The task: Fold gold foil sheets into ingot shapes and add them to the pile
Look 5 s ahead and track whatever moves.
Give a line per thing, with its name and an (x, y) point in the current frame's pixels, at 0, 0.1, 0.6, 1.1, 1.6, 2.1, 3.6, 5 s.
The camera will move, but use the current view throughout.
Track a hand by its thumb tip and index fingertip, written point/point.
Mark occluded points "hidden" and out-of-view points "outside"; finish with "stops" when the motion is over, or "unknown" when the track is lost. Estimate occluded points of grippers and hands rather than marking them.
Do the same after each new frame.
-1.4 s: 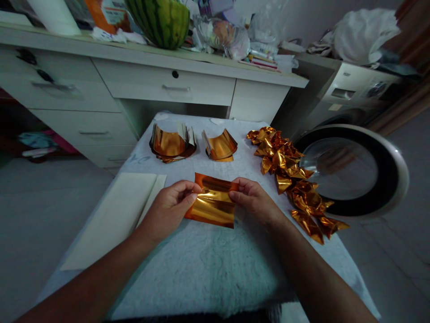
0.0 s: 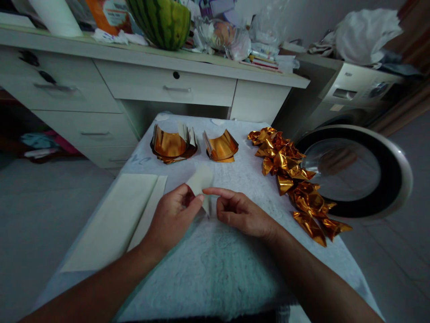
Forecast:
gold foil sheet with white backing: (201, 186) (203, 187) (215, 196) (217, 200) (218, 204) (221, 203) (215, 199) (212, 199)
right hand: (218, 216)/(205, 192) (222, 203)/(214, 188) (232, 184)/(238, 187) (232, 192)/(234, 191) (236, 197)/(228, 197) (243, 213)/(226, 202) (225, 198)/(226, 199) (224, 197)/(228, 199)

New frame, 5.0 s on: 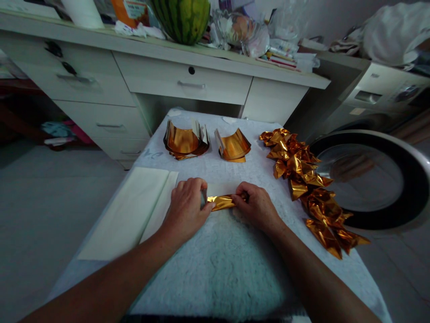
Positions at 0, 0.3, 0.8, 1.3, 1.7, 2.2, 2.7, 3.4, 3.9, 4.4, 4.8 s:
left hand: (208, 201)/(206, 191) (208, 202)/(206, 191) (209, 202)/(209, 196) (209, 201)/(202, 193) (208, 201)/(205, 193) (208, 200)/(205, 192) (208, 202)/(208, 195) (209, 201)/(208, 197) (209, 201)/(208, 198) (209, 202)/(209, 200) (209, 204)/(209, 202)
right hand: (234, 197)/(237, 200) (234, 196)/(237, 198) (234, 195)/(237, 198) (234, 195)/(237, 198) (234, 196)/(236, 197) (234, 196)/(237, 198) (234, 195)/(237, 198) (234, 194)/(237, 197) (234, 194)/(237, 197) (234, 193)/(237, 197) (236, 194)/(239, 189)

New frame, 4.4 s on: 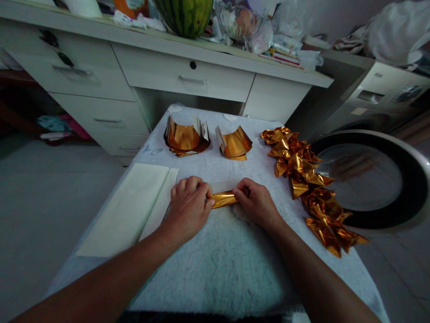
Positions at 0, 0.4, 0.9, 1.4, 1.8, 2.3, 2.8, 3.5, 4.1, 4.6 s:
left hand: (209, 200)/(209, 198) (209, 201)/(209, 199) (213, 203)/(218, 204) (210, 215)/(221, 205) (212, 215)/(222, 204) (203, 226)/(215, 209) (208, 222)/(213, 212) stops
right hand: (235, 191)/(238, 195) (237, 191)/(239, 187) (236, 193)/(238, 187) (239, 192)/(240, 187) (231, 198)/(224, 201) (226, 199)/(221, 199) (216, 201)/(221, 197) (229, 201)/(232, 180) (248, 197)/(250, 176) (232, 211)/(226, 200)

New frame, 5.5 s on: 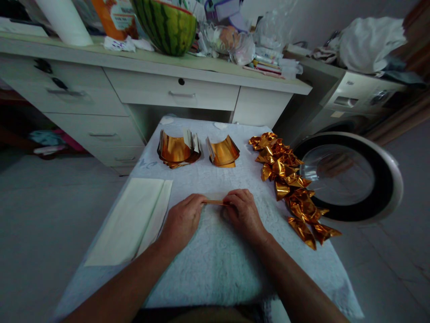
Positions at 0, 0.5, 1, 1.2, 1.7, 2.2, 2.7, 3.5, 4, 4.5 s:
gold foil sheet with white backing: (214, 202) (215, 201) (219, 203) (219, 205) (219, 203) (215, 210) (215, 209) (218, 210) stops
left hand: (201, 205)/(207, 204) (201, 202)/(202, 194) (201, 201)/(204, 193) (203, 201)/(204, 193) (204, 202)/(204, 201) (200, 210)/(211, 208) (205, 227)/(221, 217) (216, 221)/(216, 224) (215, 217)/(214, 222) (213, 216)/(213, 221)
right hand: (229, 205)/(222, 204) (227, 208)/(226, 210) (231, 199)/(229, 204) (232, 199)/(232, 202) (232, 202)/(233, 203) (221, 217)/(221, 219) (225, 225)/(218, 224) (226, 220)/(224, 221) stops

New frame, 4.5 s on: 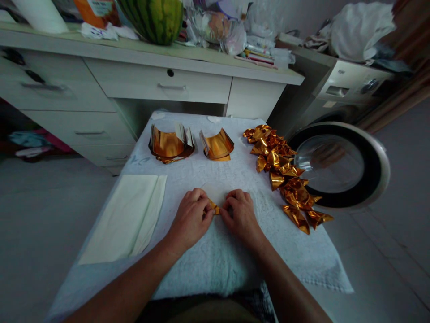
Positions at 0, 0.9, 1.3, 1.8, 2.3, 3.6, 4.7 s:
gold foil sheet with white backing: (215, 205) (215, 204) (216, 205) (214, 206) (213, 206) (211, 204) (212, 192)
left hand: (210, 208)/(210, 214) (210, 208)/(211, 213) (209, 209)/(215, 209) (208, 211)/(218, 208) (208, 212)/(217, 208) (203, 198)/(204, 192) (205, 198)/(199, 183)
right hand: (222, 209)/(223, 212) (222, 208)/(224, 212) (223, 208)/(223, 211) (221, 208)/(223, 205) (220, 208)/(223, 200) (221, 210)/(227, 187) (225, 190)/(223, 190)

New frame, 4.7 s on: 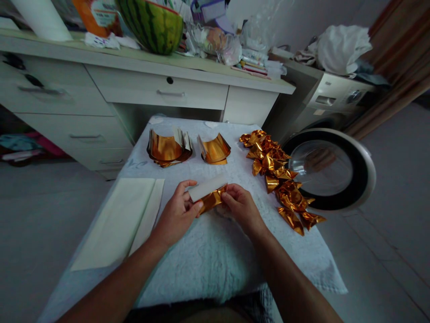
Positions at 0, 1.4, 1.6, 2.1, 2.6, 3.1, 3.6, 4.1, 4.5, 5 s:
gold foil sheet with white backing: (209, 196) (212, 203) stops
left hand: (202, 202)/(196, 186) (206, 217)/(216, 215) (210, 218)/(216, 219) (207, 215)/(208, 219) (202, 215)/(203, 217) (202, 211)/(202, 215) (200, 212)/(201, 216) (199, 212)/(202, 216) (199, 212)/(202, 215) (199, 212)/(210, 207)
right hand: (221, 193)/(220, 193) (220, 199)/(214, 201) (220, 200)/(212, 203) (218, 218)/(213, 209) (214, 211)/(212, 211) (214, 208)/(214, 210) (215, 209)/(215, 211) (215, 209)/(215, 211) (215, 208)/(215, 209) (214, 208)/(216, 206)

